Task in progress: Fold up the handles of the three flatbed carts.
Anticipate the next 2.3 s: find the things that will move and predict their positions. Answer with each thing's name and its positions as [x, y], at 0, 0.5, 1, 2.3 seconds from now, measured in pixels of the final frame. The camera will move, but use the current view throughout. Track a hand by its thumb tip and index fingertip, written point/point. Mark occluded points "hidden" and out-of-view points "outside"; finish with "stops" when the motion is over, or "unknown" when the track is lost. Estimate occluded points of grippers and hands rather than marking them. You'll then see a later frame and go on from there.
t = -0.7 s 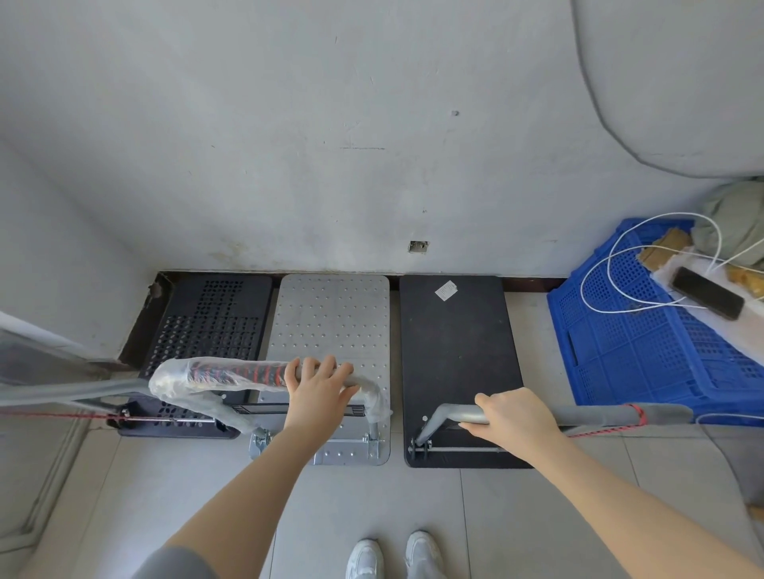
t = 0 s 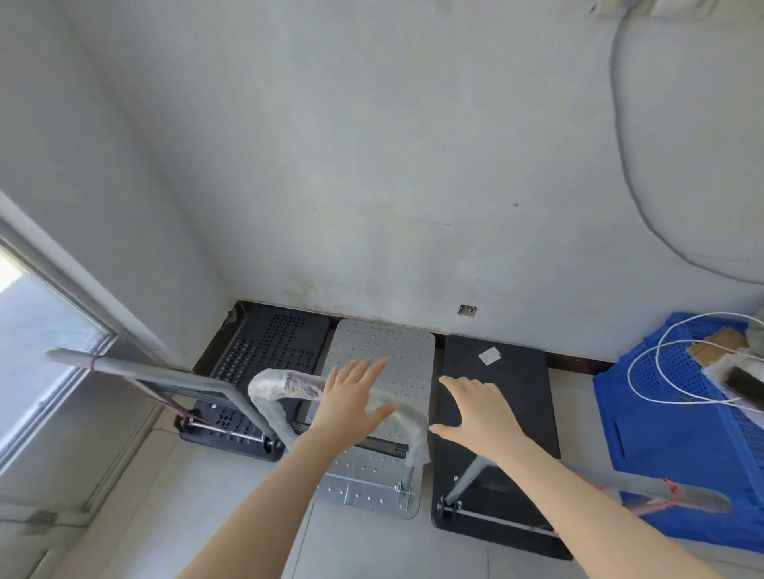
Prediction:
silver flatbed cart with plastic-wrapped handle: [372, 412] [265, 410] [263, 380] [271, 361]
black perforated flatbed cart: [254, 374] [254, 374] [154, 349] [182, 334]
left hand: [395, 398]/[384, 352] [145, 417]/[144, 378] [150, 383]/[155, 344] [181, 382]/[188, 367]
right hand: [428, 421]/[438, 372] [234, 413]/[256, 363] [223, 388]/[241, 349] [251, 382]/[269, 371]

